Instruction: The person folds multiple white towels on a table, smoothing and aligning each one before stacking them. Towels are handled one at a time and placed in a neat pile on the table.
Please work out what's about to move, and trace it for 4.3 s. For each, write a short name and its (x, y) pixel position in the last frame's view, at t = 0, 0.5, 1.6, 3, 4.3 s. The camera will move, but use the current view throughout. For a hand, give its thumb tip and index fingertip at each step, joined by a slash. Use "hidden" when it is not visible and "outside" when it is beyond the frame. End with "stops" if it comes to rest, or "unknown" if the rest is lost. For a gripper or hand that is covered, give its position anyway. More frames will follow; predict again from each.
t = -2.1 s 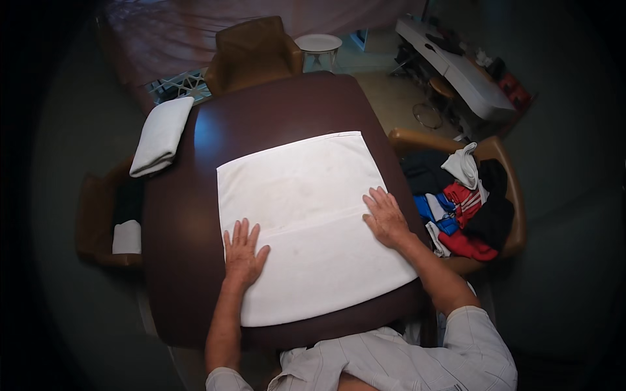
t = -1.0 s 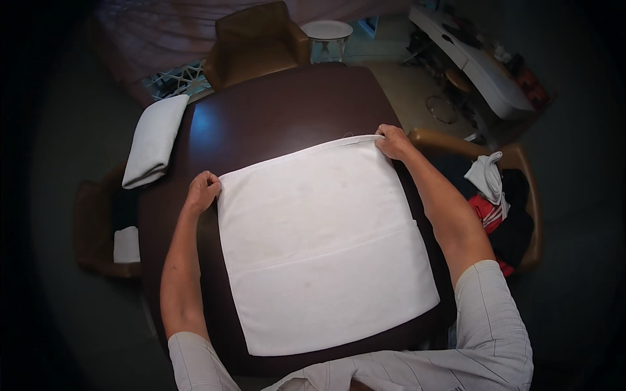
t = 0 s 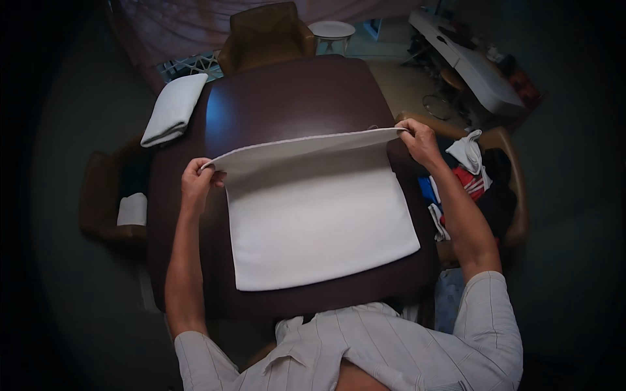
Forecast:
white towel: (318, 203) (319, 230) (320, 228) (320, 228) (309, 207)
left hand: (211, 164)/(213, 164) (232, 275)/(232, 270) (307, 219)/(299, 195) (284, 278)/(271, 252) (253, 224)/(246, 227)
right hand: (403, 132)/(399, 128) (417, 242)/(413, 237) (304, 210)/(306, 190) (387, 233)/(393, 212) (367, 143)/(369, 138)

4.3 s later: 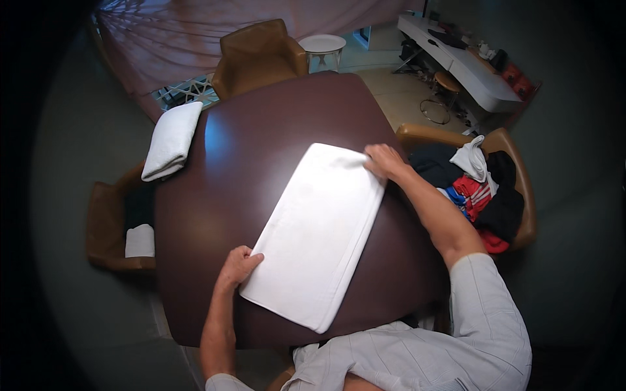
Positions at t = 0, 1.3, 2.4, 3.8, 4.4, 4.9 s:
white towel: (317, 235) (315, 244) (310, 199) (307, 198) (292, 202) (211, 228)
left hand: (263, 256)/(255, 259) (292, 336)/(291, 315) (252, 173)/(263, 182) (294, 212)/(280, 193) (273, 245)/(247, 233) (242, 252)/(218, 245)
right hand: (369, 164)/(371, 159) (380, 310)/(370, 295) (344, 151)/(345, 162) (322, 207)/(326, 184) (328, 210)/(331, 189) (251, 243)/(245, 225)

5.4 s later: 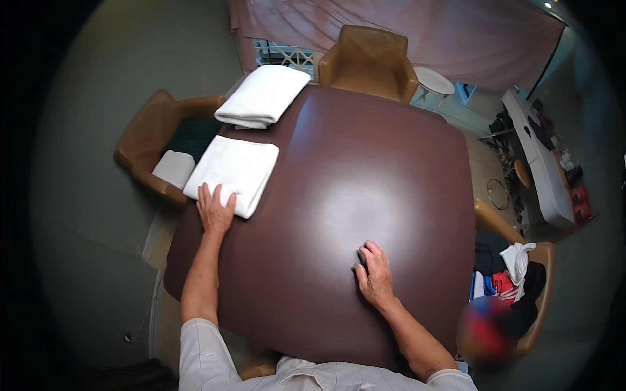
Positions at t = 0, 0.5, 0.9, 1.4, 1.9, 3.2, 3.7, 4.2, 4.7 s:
white towel: (235, 174) (222, 157) (231, 159) stops
white towel: (516, 261) (516, 261) (516, 261) (516, 261) (520, 254) (374, 263) (367, 298) (359, 304) (361, 320)
left hand: (234, 197)/(219, 185) (212, 177)/(202, 167) (261, 195)/(256, 181) (377, 260)/(383, 240) (374, 260)/(380, 240) (356, 277)/(351, 275) (348, 356)/(356, 347) (337, 313)/(328, 317) (348, 283)/(350, 284)
right hand: (357, 266)/(362, 248) (352, 267)/(358, 252) (352, 265)/(360, 249) (502, 267)/(511, 261) (534, 251)/(536, 249) (403, 287)/(405, 281) (390, 267)/(398, 255) (378, 273)/(379, 268) (356, 298)/(360, 289)

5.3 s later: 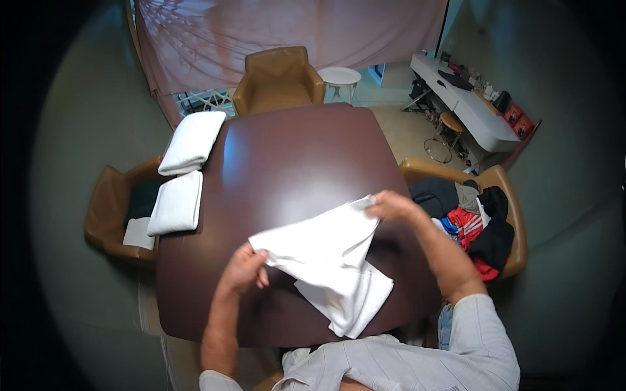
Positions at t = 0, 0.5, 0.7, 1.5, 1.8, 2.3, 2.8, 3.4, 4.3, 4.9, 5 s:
white towel: (328, 256) (303, 62) (307, 45) (332, 211) (328, 248) (326, 247) (315, 225) (315, 225) (316, 232) (309, 226) (309, 227)
left hand: (265, 255)/(272, 252) (218, 18)/(212, 8) (213, 43)/(208, 29) (261, 287)/(267, 280) (258, 335)/(264, 329) (306, 202)/(306, 189) (274, 185)/(260, 173) (281, 195)/(272, 179) (292, 220)/(284, 200) (274, 175)/(269, 169) (274, 175)/(269, 167)
right hand: (364, 213)/(367, 216) (402, 12)/(398, 12) (408, 42)/(407, 37) (391, 270)/(383, 262) (402, 318)/(394, 312) (350, 214)/(355, 199) (314, 184)/(324, 169) (320, 206)/(322, 186) (327, 214)/(332, 196) (311, 171)/(322, 163) (311, 170)/(322, 161)

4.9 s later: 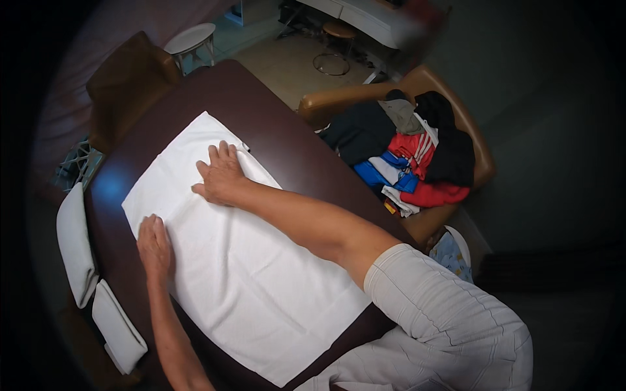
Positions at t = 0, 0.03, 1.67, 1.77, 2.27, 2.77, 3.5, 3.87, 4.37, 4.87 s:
white towel: (235, 244) (235, 244) (230, 233) (230, 233) (230, 233) (230, 233) (241, 242) (243, 244) (247, 250) (253, 265)
left hand: (159, 224)/(151, 216) (160, 221)/(150, 213) (278, 320)/(258, 297) (288, 327)/(267, 305) (303, 336)/(281, 316) (314, 364)/(294, 354) (280, 377)/(277, 371) (285, 378)/(281, 375) (315, 384)/(291, 378) (316, 388)/(299, 383)
right hand: (195, 189)/(203, 166) (194, 187)/(201, 164) (233, 212)/(224, 187) (236, 222)/(224, 194) (311, 284)/(298, 257) (360, 291)/(352, 269) (376, 287)/(376, 273) (376, 281)/(377, 276) (383, 290)/(376, 278) (394, 298)/(392, 294)

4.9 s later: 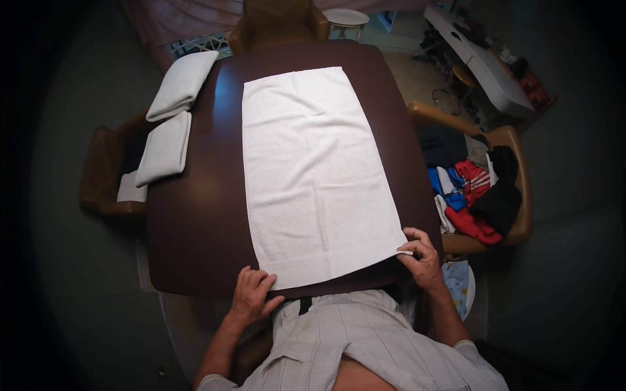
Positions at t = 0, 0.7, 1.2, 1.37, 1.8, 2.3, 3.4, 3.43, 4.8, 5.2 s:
white towel: (315, 176) (314, 170) (311, 152) (310, 145) (307, 147) (308, 143) (318, 192) (318, 192) (319, 195) (318, 186)
left hand: (279, 298)/(273, 278) (248, 265)/(247, 261) (233, 183)/(234, 178) (238, 153)/(240, 153) (246, 144)/(245, 144) (246, 192)/(238, 182) (252, 217)/(240, 201) (250, 210)/(238, 192) (249, 132)/(247, 123) (245, 128)/(243, 125)
right hand: (401, 257)/(401, 251) (412, 226)/(414, 222) (391, 147)/(391, 146) (375, 125)/(376, 126) (360, 120)/(367, 115) (382, 177)/(390, 162) (387, 184)/(390, 174) (384, 177)/(387, 167) (357, 116)/(354, 109) (364, 111)/(362, 108)

